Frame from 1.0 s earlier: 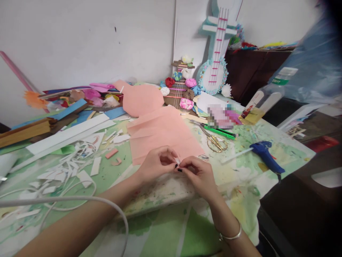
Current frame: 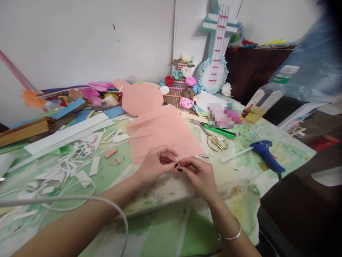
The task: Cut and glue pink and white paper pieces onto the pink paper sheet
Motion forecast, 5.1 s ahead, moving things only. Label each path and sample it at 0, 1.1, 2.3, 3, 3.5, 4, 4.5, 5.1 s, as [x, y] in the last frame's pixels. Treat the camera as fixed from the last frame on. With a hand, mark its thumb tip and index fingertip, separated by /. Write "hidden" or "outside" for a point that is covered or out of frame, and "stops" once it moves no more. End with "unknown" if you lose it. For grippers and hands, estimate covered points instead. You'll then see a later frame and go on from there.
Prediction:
small pink paper-wrapped strip: [177, 163] [179, 162] [182, 168] [180, 166] [180, 167] [181, 170] [181, 172] [182, 173]
left hand: [179, 166]/[177, 158] [180, 166]/[181, 168] [181, 174]/[181, 167] [182, 174]/[178, 165] [177, 175]/[183, 175] stops
right hand: [180, 167]/[179, 166] [182, 166]/[181, 167] [184, 173]/[186, 170] [184, 171]/[188, 168] [184, 172]/[187, 170] [183, 172]/[185, 171] [186, 172]/[182, 174] [187, 172]/[180, 175]

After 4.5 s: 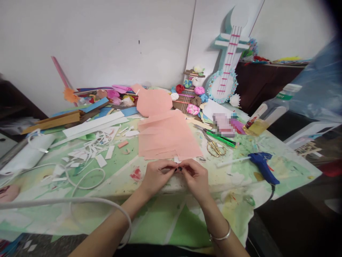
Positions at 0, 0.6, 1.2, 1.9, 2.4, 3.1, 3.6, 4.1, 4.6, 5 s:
blue hot glue gun: [261, 163] [261, 163] [261, 162] [291, 172] [207, 181] [203, 182] [203, 184] [202, 185] [201, 186] [199, 186]
right hand: [182, 168]/[178, 168] [183, 168]/[176, 168] [252, 164]/[266, 161] [284, 170]/[276, 169] [206, 189]/[200, 197] [201, 190]/[198, 197] [201, 193]/[198, 198] [199, 193]/[196, 197] [197, 195]/[195, 196] [195, 195]/[193, 193]

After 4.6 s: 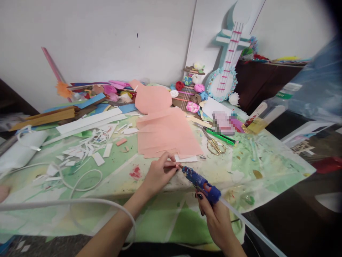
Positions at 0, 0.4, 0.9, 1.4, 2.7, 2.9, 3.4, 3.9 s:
blue hot glue gun: [202, 185] [201, 185] [204, 184] [203, 186] [211, 186] [212, 187] [236, 190] hidden
left hand: [178, 168]/[174, 164] [178, 168]/[177, 163] [178, 169]/[180, 165] [178, 169]/[181, 165] [179, 168]/[182, 166] [178, 168]/[182, 167] [177, 169]/[181, 165] [178, 169]/[181, 169]

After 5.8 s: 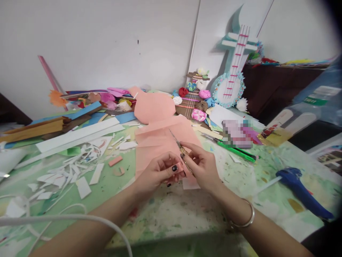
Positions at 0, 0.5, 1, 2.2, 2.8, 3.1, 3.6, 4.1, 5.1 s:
gold-handled scissors: [182, 151] [181, 152] [182, 148] [184, 146] [185, 145] [187, 145] [194, 142] [194, 153] [194, 153]
left hand: [182, 165]/[179, 169] [184, 170]/[181, 170] [184, 168]/[181, 168] [183, 166]/[181, 165] [182, 166]/[182, 164] [181, 164]/[180, 164] [181, 162]/[178, 163] [180, 162]/[178, 165] [183, 166]/[175, 161]
right hand: [185, 155]/[179, 145] [186, 159]/[179, 150] [187, 157]/[182, 146] [189, 154]/[186, 142] [189, 154]/[187, 142] [189, 154]/[188, 142] [196, 150]/[195, 142] [183, 156]/[186, 167] [181, 162]/[185, 173]

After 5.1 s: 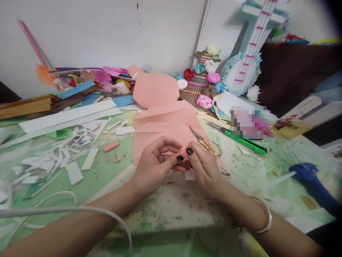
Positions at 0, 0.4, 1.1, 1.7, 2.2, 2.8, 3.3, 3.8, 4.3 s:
small pink paper-wrapped strip: [184, 153] [185, 153] [180, 152] [175, 148] [109, 141] [108, 146] [102, 147] [97, 147] [97, 147]
short white rectangular strip: [90, 158] [90, 158] [90, 158] [90, 158] [90, 158] [90, 158] [90, 158] [87, 157] [81, 159]
left hand: [190, 156]/[180, 149] [187, 155]/[178, 147] [185, 153]/[176, 146] [179, 152]/[179, 148] [116, 140]/[115, 139] [111, 149]/[114, 140] [104, 141]/[105, 138] [89, 162]/[78, 165] [74, 168]/[72, 166]
right hand: [187, 150]/[191, 163] [188, 148]/[193, 163] [186, 153]/[188, 163] [194, 154]/[183, 148] [195, 148]/[186, 146] [194, 148]/[185, 143] [200, 141]/[194, 136] [204, 141]/[203, 139] [207, 145]/[205, 138]

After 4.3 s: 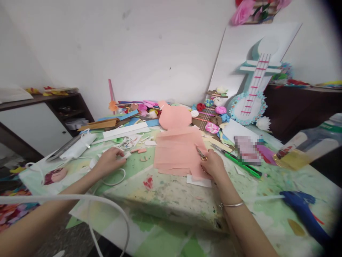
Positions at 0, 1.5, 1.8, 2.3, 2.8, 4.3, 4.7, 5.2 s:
gold-handled scissors: [203, 156] [225, 150] [228, 154] stops
short white rectangular strip: [127, 156] [193, 158] [202, 173] [202, 173] [202, 175] [201, 174] [198, 176] [193, 178]
left hand: [125, 159]/[123, 158] [191, 159]/[193, 157] [202, 174]/[202, 172] [197, 181]/[202, 171] [197, 176]/[200, 176] [175, 162]/[179, 158] [169, 148]/[171, 146] [164, 136]/[168, 137]
right hand: [206, 161]/[206, 156] [228, 160]/[225, 162] [233, 161]/[226, 161] [219, 173]/[214, 164] [209, 178]/[204, 171] [215, 174]/[211, 168] [207, 179]/[200, 175] [201, 179]/[195, 175]

